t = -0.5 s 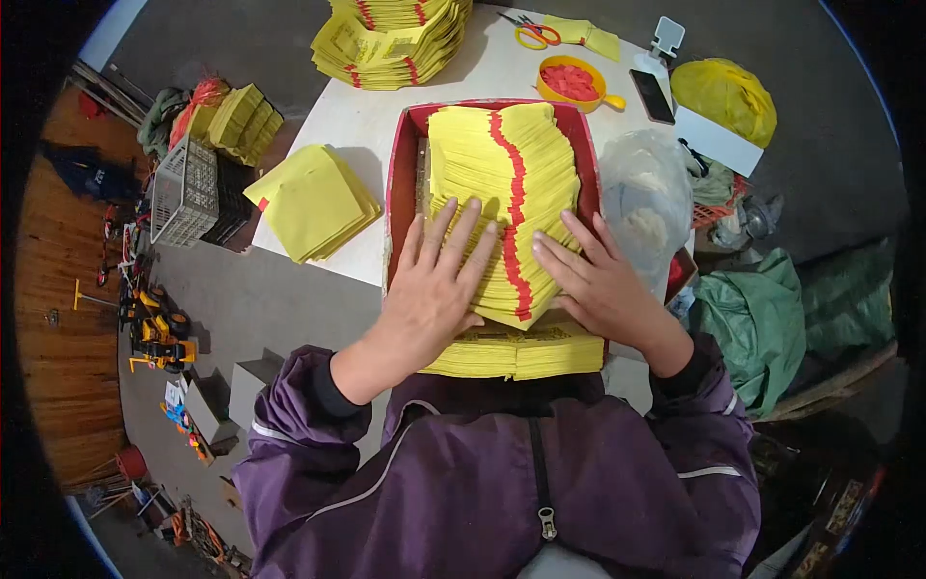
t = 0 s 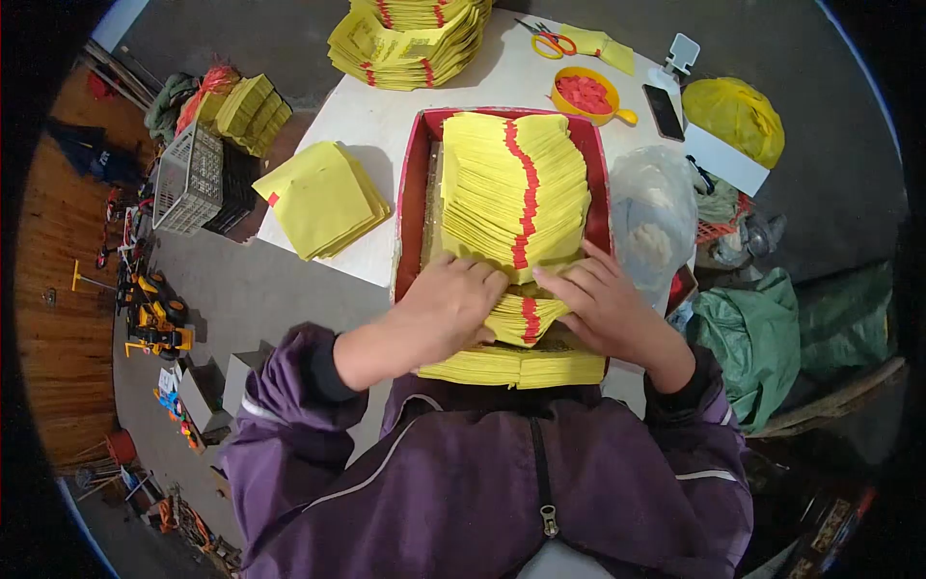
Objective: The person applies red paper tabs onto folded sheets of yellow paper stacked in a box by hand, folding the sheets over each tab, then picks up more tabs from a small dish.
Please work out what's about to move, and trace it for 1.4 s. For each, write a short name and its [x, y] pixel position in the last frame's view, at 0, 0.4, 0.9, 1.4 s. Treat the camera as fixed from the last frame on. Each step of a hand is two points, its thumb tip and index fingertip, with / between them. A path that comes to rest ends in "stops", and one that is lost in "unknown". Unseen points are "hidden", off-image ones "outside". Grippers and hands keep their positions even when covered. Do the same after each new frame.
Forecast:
stack of folded yellow sheets with red tabs: [517, 220] [513, 207] [514, 194] [514, 191]
left hand: [479, 328]/[497, 288] [477, 261]/[486, 222] [526, 261]/[519, 179] [522, 293]/[502, 203]
right hand: [568, 316]/[537, 271] [553, 271]/[541, 206] [557, 240]/[554, 173] [603, 116]/[603, 101]

